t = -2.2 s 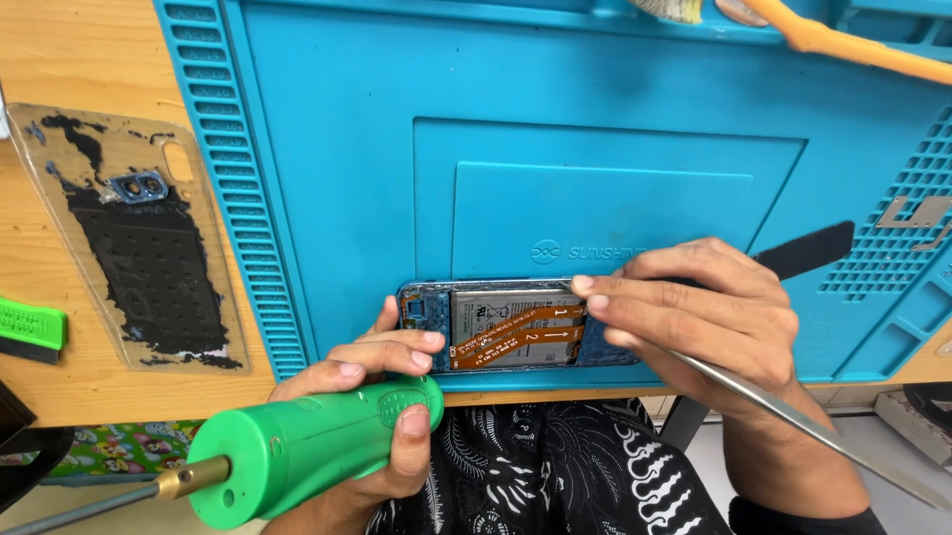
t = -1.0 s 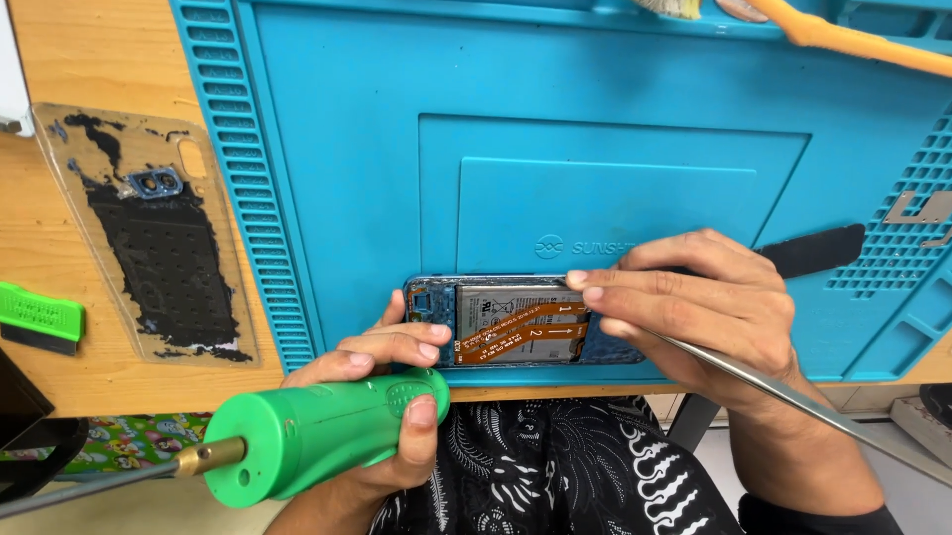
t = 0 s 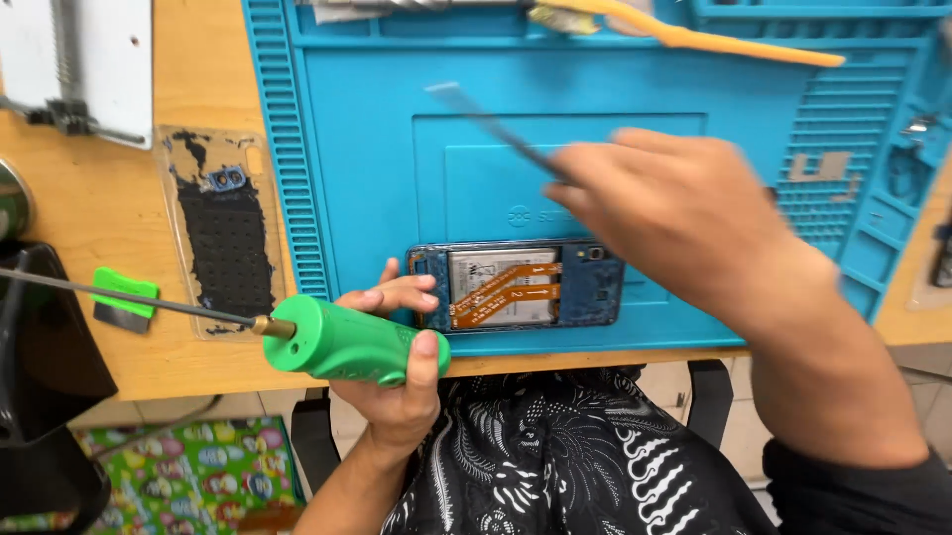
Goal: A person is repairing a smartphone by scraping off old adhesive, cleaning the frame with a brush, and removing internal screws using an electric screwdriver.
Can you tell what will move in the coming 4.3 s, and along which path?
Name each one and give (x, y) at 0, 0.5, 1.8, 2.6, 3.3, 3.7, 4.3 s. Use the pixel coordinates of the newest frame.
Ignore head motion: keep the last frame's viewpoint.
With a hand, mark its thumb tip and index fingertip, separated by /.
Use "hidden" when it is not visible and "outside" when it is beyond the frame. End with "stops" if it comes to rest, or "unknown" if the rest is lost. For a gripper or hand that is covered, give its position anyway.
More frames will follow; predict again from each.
green electric rotary tool with metal rod: (345, 343) (549, 393) (739, 283) (739, 280) (804, 300) (794, 345) (806, 341)
metal tweezers: (528, 152) (460, 152) stops
opened blue smartphone with orange flex cables: (515, 285) (573, 357) (505, 299) (505, 295) (516, 289) (508, 285) (506, 281)
left hand: (423, 332)/(376, 300) (556, 422)/(491, 359) (482, 341)/(433, 261) (482, 343)/(433, 261) (543, 259)/(552, 256) (548, 227)/(568, 253) (560, 228)/(562, 240)
right hand: (556, 192)/(585, 190) (569, 509)/(511, 390) (705, 303)/(705, 239) (709, 306)/(708, 241) (748, 327)/(772, 243) (744, 369)/(779, 295) (757, 354)/(803, 289)

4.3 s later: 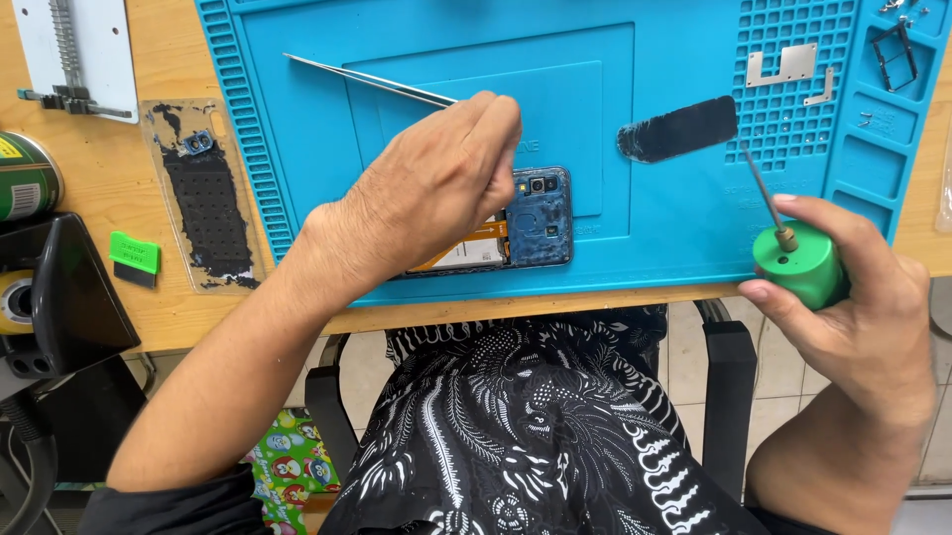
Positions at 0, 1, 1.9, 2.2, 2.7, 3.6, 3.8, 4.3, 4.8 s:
green electric rotary tool with metal rod: (800, 266) (827, 265) (736, 241) (743, 240) (753, 233) (755, 230) (757, 228) (759, 226) (731, 236)
opened blue smartphone with orange flex cables: (464, 224) (466, 226) (497, 224) (489, 226) (477, 229) (466, 222) (464, 219) (456, 217) (456, 217)
left hand: (489, 150)/(487, 160) (499, 152)/(491, 171) (286, 371)/(281, 370) (487, 199)/(484, 184) (489, 144)/(490, 166) (491, 147)/(488, 166) (479, 144)/(481, 165) (476, 142)/(476, 156) (377, 278)/(360, 297)
right hand: (747, 287)/(792, 207) (782, 279)/(824, 202) (696, 271)/(717, 198) (699, 264)/(726, 195) (708, 260)/(731, 186) (709, 254)/(735, 179) (712, 251)/(738, 178) (714, 246)/(743, 176) (691, 267)/(714, 192)

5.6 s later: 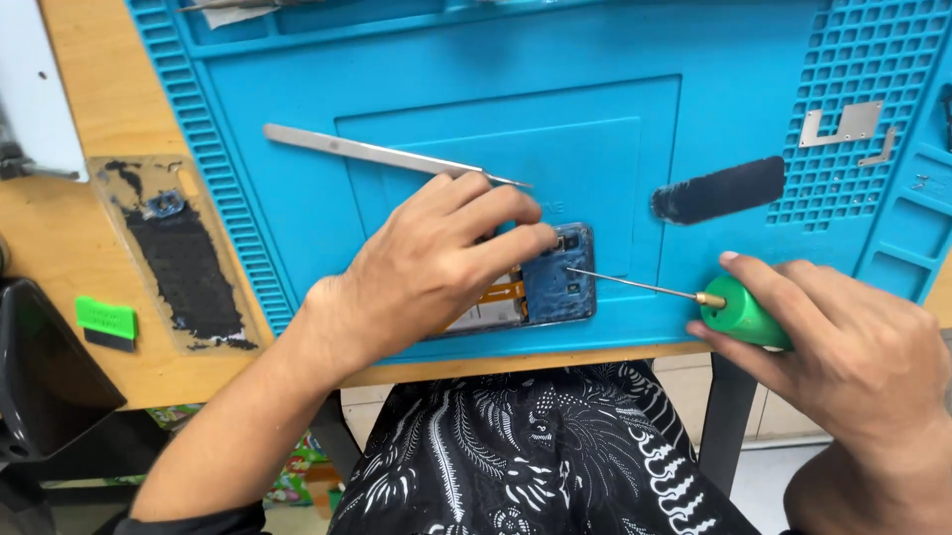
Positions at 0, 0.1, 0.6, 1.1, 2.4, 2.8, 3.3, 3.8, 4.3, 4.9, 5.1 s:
green electric rotary tool with metal rod: (742, 314) (745, 311) (758, 312) (764, 310) (768, 305) (751, 291) (736, 272) (719, 240) (677, 239) (642, 255) (625, 273)
opened blue smartphone with orange flex cables: (482, 287) (483, 282) (482, 267) (476, 269) (473, 283) (479, 282) (479, 282) (469, 287) stops
left hand: (518, 225)/(543, 229) (522, 220)/(543, 226) (521, 212)/(540, 215) (519, 215)/(528, 218) (524, 208)/(532, 215) (382, 283)/(349, 288) (358, 366)/(359, 360) (349, 368)/(351, 355) stops
right hand: (692, 325)/(734, 259) (695, 322)/(736, 259) (713, 333)/(740, 250) (719, 341)/(743, 248) (720, 331)/(742, 240) (709, 320)/(724, 234) (699, 305)/(698, 227) (681, 277)/(669, 196) (645, 266)/(647, 201) (614, 287)/(614, 216) (594, 298)/(608, 237)

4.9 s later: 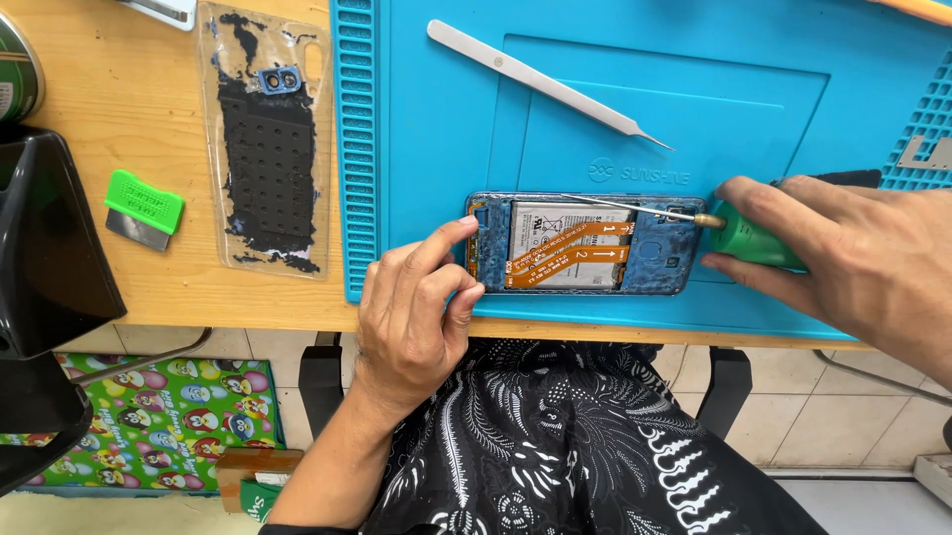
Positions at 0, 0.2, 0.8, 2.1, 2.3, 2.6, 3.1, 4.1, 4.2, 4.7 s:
green electric rotary tool with metal rod: (754, 238) (739, 251) (709, 264) (676, 252) (680, 241) (852, 276) (835, 316) (805, 269) (799, 281) (802, 262)
left hand: (478, 292)/(463, 284) (477, 290)/(462, 282) (481, 286)/(465, 279) (483, 292)/(469, 279) (486, 290)/(471, 281) (488, 296)/(474, 286) (507, 312)/(487, 302) (657, 312)/(643, 304) stops
right hand: (713, 266)/(732, 197) (697, 273)/(729, 215) (672, 285)/(706, 218) (644, 283)/(671, 209) (647, 281)/(676, 198) (804, 341)/outside (753, 366)/(948, 261) (751, 290)/(800, 229) (751, 293)/(801, 239) (749, 282)/(792, 216)

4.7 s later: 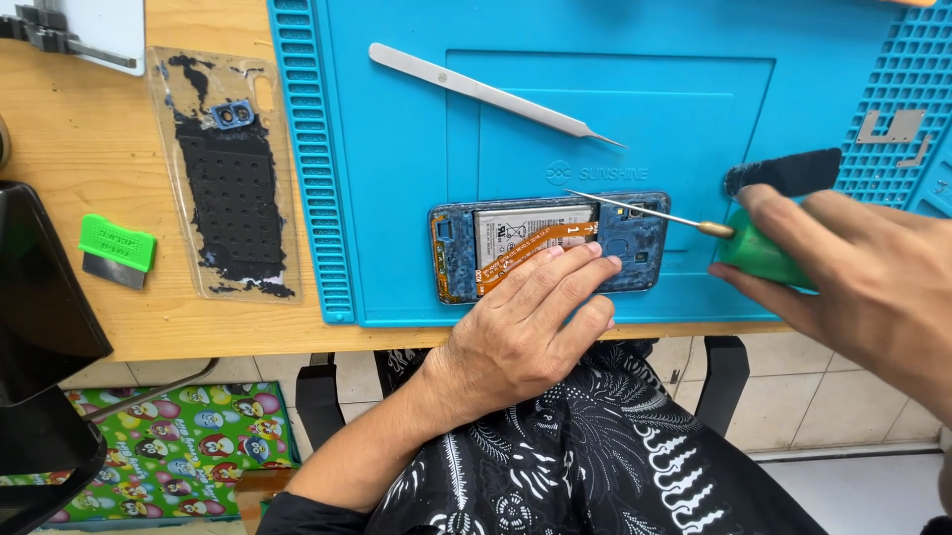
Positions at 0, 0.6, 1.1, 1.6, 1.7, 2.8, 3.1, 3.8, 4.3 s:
green electric rotary tool with metal rod: (763, 248) (785, 242) (802, 240) (792, 236) (786, 241) (753, 244) (751, 259) (732, 256) (739, 256)
left hand: (614, 312)/(603, 305) (610, 310)/(601, 305) (608, 308)/(599, 304) (672, 279)/(653, 289) (664, 271)/(653, 281) (654, 270)/(651, 276) (661, 275)/(653, 275) stops
right hand: (715, 272)/(749, 203) (734, 274)/(764, 198) (762, 277)/(782, 187) (751, 268)/(780, 193) (738, 270)/(768, 202) (708, 268)/(746, 207) (702, 278)/(749, 225) (694, 275)/(736, 217) (698, 273)/(742, 215)

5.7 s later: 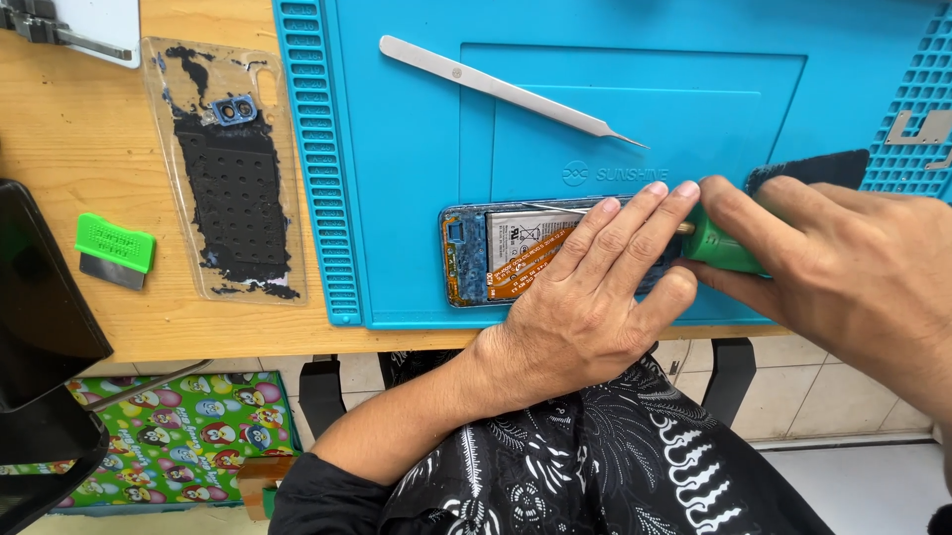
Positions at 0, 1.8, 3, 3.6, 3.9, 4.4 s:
green electric rotary tool with metal rod: (723, 244) hidden (727, 252) (725, 305) (733, 295) (713, 282)
opened blue smartphone with orange flex cables: (562, 251) (670, 140) (568, 277) (577, 284) stops
left hand: (677, 284)/(667, 281) (326, 223)/(326, 235) (709, 295)/(738, 249) (703, 307)/(728, 284) (709, 304)/(734, 275) (621, 281)/(696, 276)

